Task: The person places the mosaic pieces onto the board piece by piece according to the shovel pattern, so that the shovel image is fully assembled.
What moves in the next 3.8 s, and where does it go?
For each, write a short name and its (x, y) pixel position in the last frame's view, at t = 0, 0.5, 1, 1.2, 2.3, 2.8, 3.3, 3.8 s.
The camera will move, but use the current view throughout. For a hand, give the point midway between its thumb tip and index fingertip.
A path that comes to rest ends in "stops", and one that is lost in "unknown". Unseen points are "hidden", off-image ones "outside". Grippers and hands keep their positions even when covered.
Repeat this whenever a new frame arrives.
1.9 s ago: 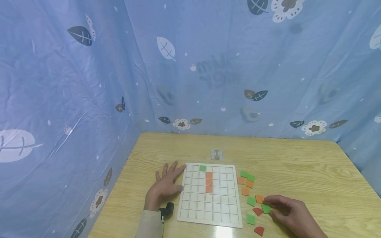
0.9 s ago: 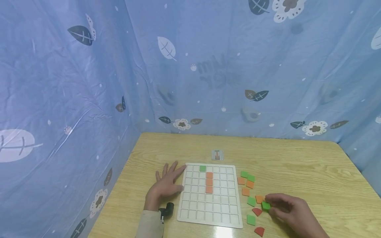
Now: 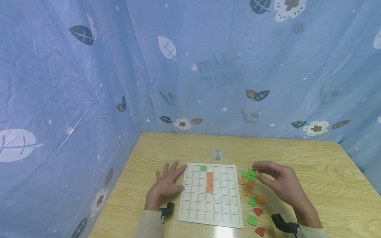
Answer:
green square tile: (252, 172) (240, 161) (225, 158) (221, 158) (211, 168) stops
right hand: (256, 173) (243, 161) (229, 157) (225, 158) (212, 168) (211, 168) (215, 166) (237, 164)

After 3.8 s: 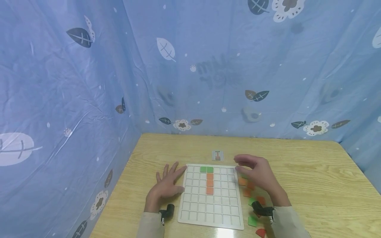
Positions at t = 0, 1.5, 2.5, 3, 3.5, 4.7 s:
green square tile: (252, 179) (252, 179) (252, 177) (252, 177) (252, 177) (256, 167)
right hand: (236, 164) (255, 177) (255, 177) (256, 177) (256, 177) (260, 168)

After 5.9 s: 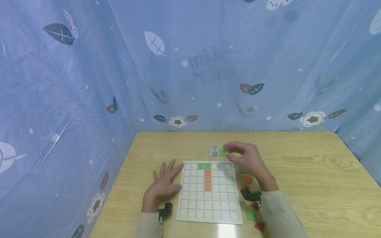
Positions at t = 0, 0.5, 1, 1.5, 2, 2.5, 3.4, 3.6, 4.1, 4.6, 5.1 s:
green square tile: (223, 153) (217, 160) (215, 165) stops
right hand: (226, 153) (219, 160) (216, 165) (216, 165) (217, 164) (238, 168) (274, 183) (274, 185) (271, 187) (265, 191) (263, 194)

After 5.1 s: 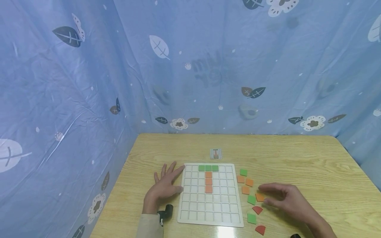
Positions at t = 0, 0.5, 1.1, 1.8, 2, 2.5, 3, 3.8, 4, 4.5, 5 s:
orange square tile: (260, 197) (260, 197) (260, 197) (262, 192) (260, 190) (249, 184) (238, 184) (222, 182) (217, 182) (208, 187) (202, 193)
right hand: (263, 197) (262, 197) (262, 197) (265, 193) (264, 190) (253, 185) (241, 186) (226, 183) (221, 183) (211, 187) (204, 194)

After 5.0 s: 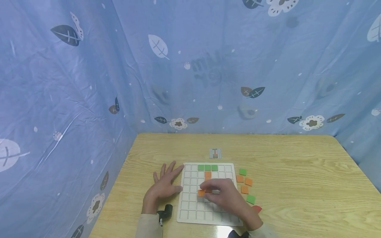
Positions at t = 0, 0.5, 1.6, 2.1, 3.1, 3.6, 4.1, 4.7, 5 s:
right hand: (203, 194) (201, 197) (201, 197) (200, 197) (218, 180) (244, 171) (253, 175) (255, 179) (253, 180)

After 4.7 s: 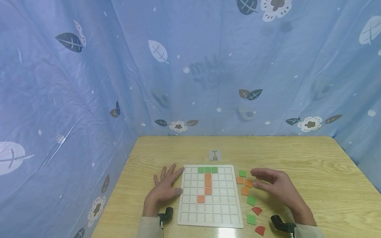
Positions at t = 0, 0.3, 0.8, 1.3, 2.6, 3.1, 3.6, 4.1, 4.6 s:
orange square tile: (249, 183) (249, 183) (249, 183) (249, 183) (249, 183) (250, 181) (244, 182) (237, 184) (230, 186)
right hand: (254, 179) (253, 181) (251, 183) (250, 184) (251, 183) (251, 181) (247, 183) (240, 185) (232, 188)

